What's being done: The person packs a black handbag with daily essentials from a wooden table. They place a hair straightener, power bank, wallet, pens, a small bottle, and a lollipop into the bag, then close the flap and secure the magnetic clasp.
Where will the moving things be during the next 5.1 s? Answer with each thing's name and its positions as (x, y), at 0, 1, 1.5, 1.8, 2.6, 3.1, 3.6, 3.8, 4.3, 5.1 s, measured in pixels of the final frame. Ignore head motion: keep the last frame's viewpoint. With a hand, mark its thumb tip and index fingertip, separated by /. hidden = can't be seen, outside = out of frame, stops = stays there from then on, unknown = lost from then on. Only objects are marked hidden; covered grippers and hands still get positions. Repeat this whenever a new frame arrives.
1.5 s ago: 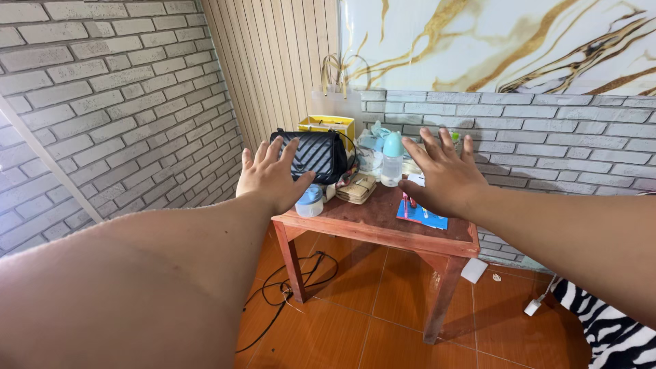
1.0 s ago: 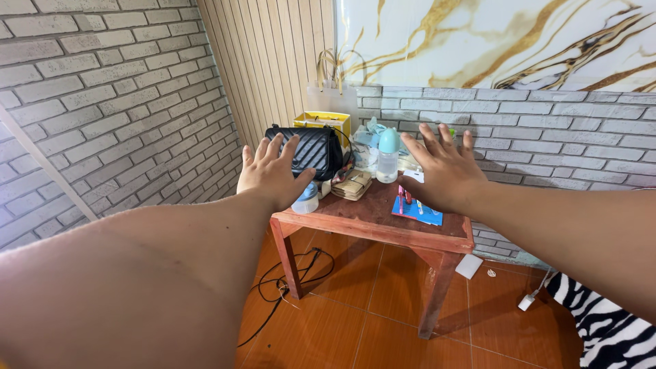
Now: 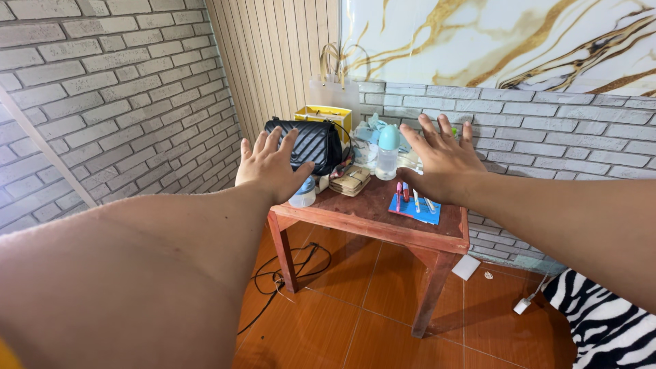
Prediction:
black quilted handbag: (306, 147) (306, 147) (306, 147) (306, 147) (306, 147) (306, 147) (300, 148) (298, 149) (297, 142) (289, 92)
left hand: (312, 166)/(292, 128) (310, 167)/(292, 131) (298, 151)/(284, 122) (288, 134)/(274, 109) (285, 121)/(271, 103) (277, 120)/(256, 117) (268, 145)/(257, 140) (264, 129)/(257, 138) (268, 122)/(255, 130) (253, 69)/(239, 77)
right hand: (396, 173)/(405, 127) (391, 171)/(396, 127) (365, 153)/(367, 116) (345, 136)/(349, 104) (334, 121)/(334, 97) (325, 125)/(325, 105) (311, 138)/(318, 115) (315, 143)/(319, 118) (316, 137)/(318, 116) (314, 94)/(317, 71)

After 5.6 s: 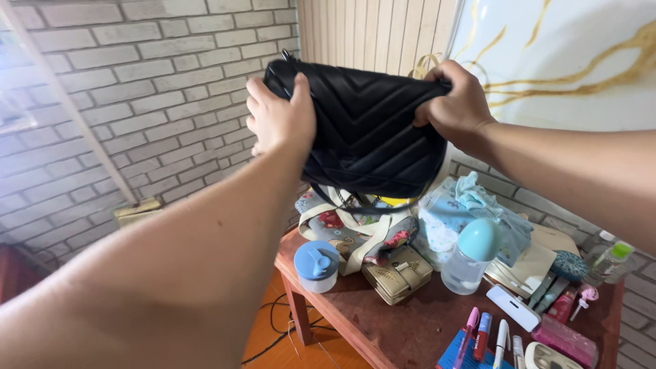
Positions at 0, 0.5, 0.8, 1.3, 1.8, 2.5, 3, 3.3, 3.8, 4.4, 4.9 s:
black quilted handbag: (364, 131) (387, 242) (399, 291) (401, 318) (397, 312) (393, 307) (386, 298) (388, 299) (391, 300) (394, 300) (389, 297)
left hand: (303, 80)/(260, 86) (313, 208)/(265, 217) (328, 272)/(285, 264) (347, 313)/(321, 292) (347, 304)/(316, 281) (349, 291)/(322, 269) (347, 358)/(303, 281) (349, 362)/(307, 286) (348, 354)/(312, 295) (346, 353)/(318, 296) (347, 348)/(316, 294)
right hand: (418, 119)/(425, 91) (440, 200)/(437, 175) (451, 253)/(443, 222) (458, 301)/(447, 264) (450, 295)/(441, 256) outside/(384, 303) (429, 344)/(402, 312) (426, 330)/(424, 318) (424, 328)/(419, 317) (396, 334)/(374, 306) (401, 307)/(392, 300)

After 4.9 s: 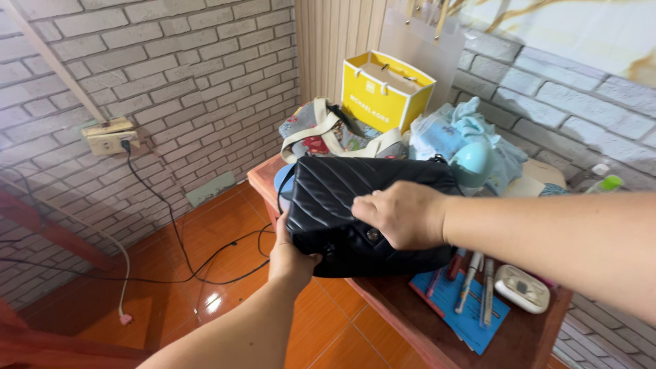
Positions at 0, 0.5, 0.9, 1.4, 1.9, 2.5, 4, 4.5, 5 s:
black quilted handbag: (367, 215) (375, 219) (378, 208) (368, 198) (366, 227) (363, 229) (380, 232) (376, 226) (389, 224)
left hand: (320, 260)/(293, 210) (319, 175)/(290, 153) (328, 125)/(320, 138) (308, 112)/(310, 131) (299, 164)/(270, 161) (368, 269)/(379, 189) (362, 199)/(375, 184) (366, 195)/(381, 178) (368, 196)/(377, 174)
right hand: (377, 222)/(369, 216) (394, 138)/(379, 128) (409, 133)/(397, 123) (437, 228)/(404, 216) (442, 286)/(409, 266) (427, 298)/(401, 274) (449, 297)/(416, 263) (455, 253)/(451, 232) (509, 228)/(511, 221)

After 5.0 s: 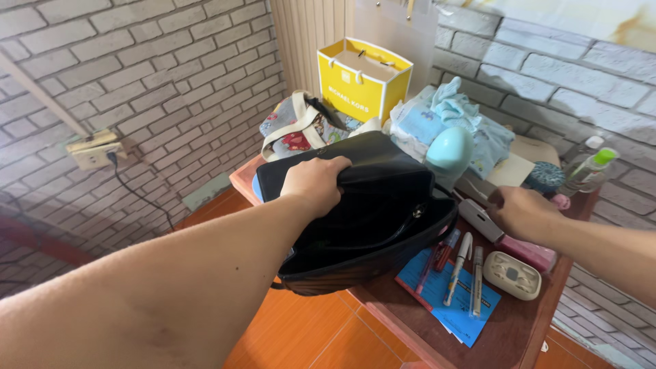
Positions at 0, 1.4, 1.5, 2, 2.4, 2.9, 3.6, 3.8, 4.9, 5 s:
black quilted handbag: (361, 217) (366, 216) (366, 215) (368, 216) (371, 220) (367, 216) (356, 219) (349, 220) (334, 229) (334, 229)
light blue makeup brush: hidden hidden hidden hidden hidden hidden (554, 132) (536, 97) (373, 214) (379, 214)
light blue makeup brush: hidden hidden hidden hidden hidden hidden (548, 135) (529, 100) (360, 208) (372, 204)
left hand: (337, 191)/(347, 167) (341, 193)/(346, 168) (342, 193)/(346, 167) (348, 193)/(351, 167) (349, 194)/(350, 166) (349, 198)/(352, 165) (344, 203)/(342, 163) (341, 212)/(335, 170) (340, 239)/(331, 215) (348, 245)/(346, 218)
right hand: (493, 211)/(496, 203) (505, 218)/(502, 214) (509, 219)/(501, 212) (525, 223)/(500, 212) (534, 217)/(495, 214) (539, 216)/(530, 212) (573, 131)/(600, 124) (558, 90)/(591, 84) (390, 192)/(390, 200) (392, 199)/(392, 208)

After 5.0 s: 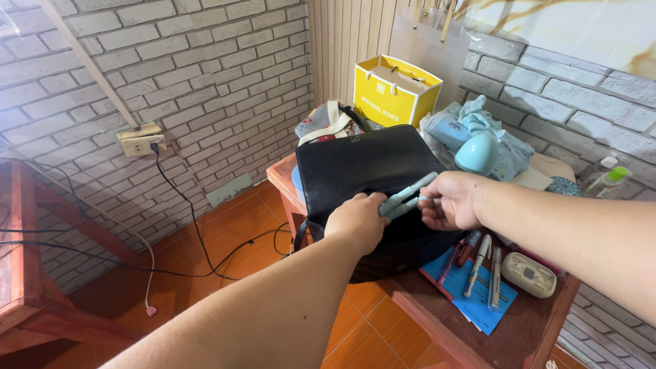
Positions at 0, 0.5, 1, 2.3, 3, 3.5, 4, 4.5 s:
light blue makeup brush: (406, 206) (398, 209) (380, 221) hidden hidden hidden hidden hidden
light blue makeup brush: (404, 194) (362, 167) (376, 167) (391, 171) (394, 191) (377, 222) hidden hidden
left hand: (386, 223)/(383, 200) (365, 194)/(353, 180) (371, 197)/(365, 179) (376, 201)/(376, 181) (338, 222)/(343, 205) (348, 235)/(349, 205) (340, 222)/(345, 205) (328, 197)/(345, 185)
right hand: (420, 192)/(420, 199) (425, 198)/(420, 199) (398, 214)/(396, 211) (404, 182)/(399, 180) (402, 180)/(405, 172) (385, 223)/(392, 213) (392, 216)/(390, 211) (440, 192)/(465, 181)

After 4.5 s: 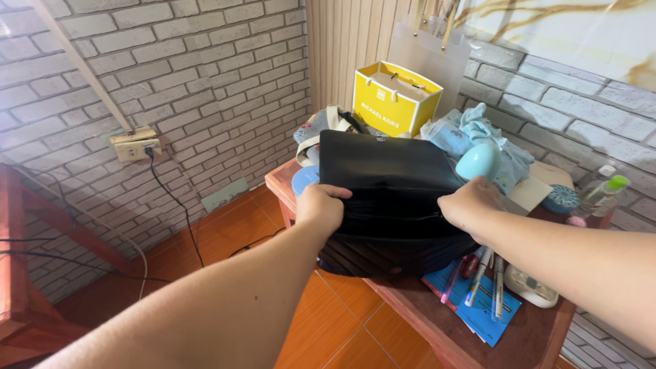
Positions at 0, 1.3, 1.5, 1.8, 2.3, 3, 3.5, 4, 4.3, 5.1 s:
cream earbuds case: (530, 287) (530, 287) (530, 287) (530, 287) (530, 287) (530, 287) (546, 277) (568, 198) (504, 191) (377, 214)
left hand: (334, 205)/(351, 193) (377, 185)/(364, 155) (445, 208)/(440, 166) (498, 238)/(494, 189) (559, 286)/(543, 215) (557, 343)/(545, 269) (560, 323)/(549, 252) (557, 267)/(547, 188) (487, 260)/(464, 187) (353, 262)/(359, 226)
right hand: (448, 200)/(474, 189) (483, 203)/(506, 191) (508, 219)/(531, 200) (549, 241)/(574, 215) (555, 284)/(566, 241) (542, 316)/(547, 285) (554, 305)/(566, 272) (574, 221)/(591, 193) (509, 211)/(525, 184) (379, 209)/(382, 221)

